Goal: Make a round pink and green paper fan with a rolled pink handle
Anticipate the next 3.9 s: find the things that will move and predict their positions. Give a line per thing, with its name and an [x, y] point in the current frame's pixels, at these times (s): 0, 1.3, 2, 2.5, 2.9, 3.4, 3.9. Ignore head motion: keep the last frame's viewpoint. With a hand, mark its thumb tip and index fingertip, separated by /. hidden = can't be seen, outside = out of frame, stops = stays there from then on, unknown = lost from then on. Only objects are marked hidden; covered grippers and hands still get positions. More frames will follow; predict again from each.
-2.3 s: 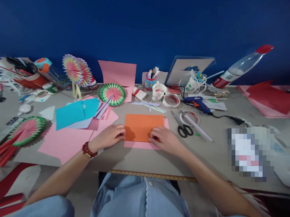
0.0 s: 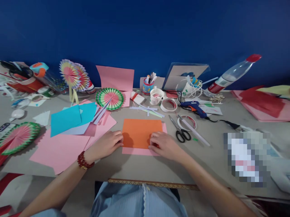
left hand: [125, 142]/[120, 145] [124, 143]/[120, 144] [120, 145]/[139, 145] [119, 148]/[133, 148] [132, 169]/[143, 150] [140, 183]/[149, 151] [140, 182]/[149, 152]
right hand: [150, 145]/[154, 147] [154, 147]/[158, 147] [156, 149]/[145, 148] [156, 151]/[146, 148] [156, 152]/[148, 150] [163, 147]/[164, 149] [163, 147]/[166, 149]

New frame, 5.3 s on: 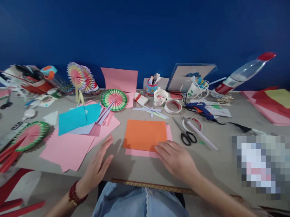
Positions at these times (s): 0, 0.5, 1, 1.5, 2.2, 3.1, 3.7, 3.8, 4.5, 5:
orange paper sheet: [145, 135] [145, 136] [133, 139] [144, 125] [143, 137] [142, 136] [142, 136] [142, 136] [146, 137] [147, 138]
left hand: [110, 155]/[113, 141] [134, 166]/[141, 165] [130, 144]/[130, 154] [139, 136]/[144, 132] [132, 149]/[135, 150] [124, 148]/[127, 149] [123, 149]/[126, 148] [124, 150]/[126, 148] [129, 150]/[132, 151] [132, 150]/[133, 152]
right hand: [159, 152]/[156, 150] [150, 150]/[151, 150] [145, 157]/[141, 154] [154, 144]/[148, 138] [165, 152]/[160, 152] [166, 151]/[163, 153] [166, 153]/[163, 153] [166, 154]/[163, 154] [166, 153]/[162, 153] [159, 152]/[159, 155]

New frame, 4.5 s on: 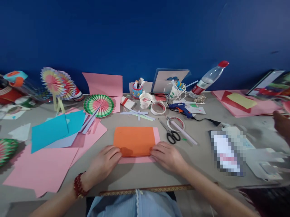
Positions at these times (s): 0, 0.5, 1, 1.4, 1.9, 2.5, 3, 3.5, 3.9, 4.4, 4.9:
left hand: [118, 157]/[121, 158] [120, 156]/[122, 158] [123, 154]/[121, 156] [121, 150]/[118, 153] [119, 151]/[116, 153] stops
right hand: [154, 154]/[151, 155] [148, 154]/[148, 158] [143, 153]/[144, 154] [140, 152]/[143, 154] [142, 150]/[144, 154] [142, 151]/[144, 153] stops

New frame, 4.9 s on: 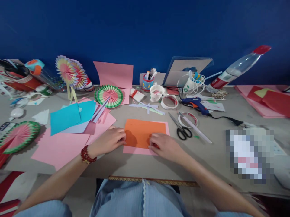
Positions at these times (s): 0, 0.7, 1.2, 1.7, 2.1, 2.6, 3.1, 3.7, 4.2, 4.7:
left hand: [127, 141]/[122, 141] [127, 142]/[122, 142] [126, 142]/[123, 142] [124, 144]/[137, 145] [121, 142]/[138, 145] [121, 142]/[136, 146] [122, 143]/[137, 146] [122, 144]/[136, 146] [128, 148]/[135, 147] [134, 173]/[139, 144]
right hand: [151, 145]/[153, 147] [151, 146]/[153, 147] [151, 145]/[153, 148] [154, 146]/[157, 148] [162, 146]/[166, 149] [162, 146]/[166, 148] [163, 146]/[167, 149] [167, 148]/[155, 145] [160, 152]/[151, 150] [162, 151]/[152, 150]

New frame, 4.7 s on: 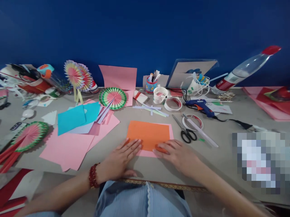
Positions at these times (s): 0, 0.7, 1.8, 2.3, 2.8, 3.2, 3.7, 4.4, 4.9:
orange paper sheet: [148, 136] [147, 136] [146, 136] [124, 120] [148, 127] [143, 136] [148, 138] [145, 136] [145, 135]
left hand: [137, 175]/[141, 146] [144, 180]/[149, 149] [140, 160]/[145, 161] [129, 139]/[132, 136] [142, 139]/[145, 134] [135, 146]/[139, 142] [137, 150]/[140, 148] [132, 146]/[131, 148] [128, 144]/[125, 145]
right hand: [165, 154]/[155, 152] [172, 157]/[159, 153] [156, 151]/[156, 152] [160, 158]/[154, 149] [157, 144]/[148, 141] [165, 150]/[160, 148] [161, 153]/[156, 151] [150, 149]/[152, 149] [149, 143]/[150, 144]

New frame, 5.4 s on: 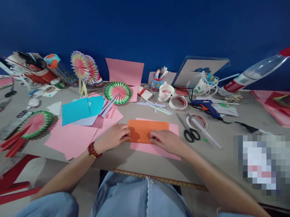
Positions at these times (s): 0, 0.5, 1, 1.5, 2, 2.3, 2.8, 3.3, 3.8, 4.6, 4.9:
right hand: [151, 139]/[153, 141] [151, 139]/[153, 142] [151, 140]/[153, 142] [155, 141]/[156, 143] [154, 142]/[157, 144] [154, 142]/[157, 144] [154, 142]/[157, 145] [161, 143]/[165, 145] [164, 142]/[169, 145] stops

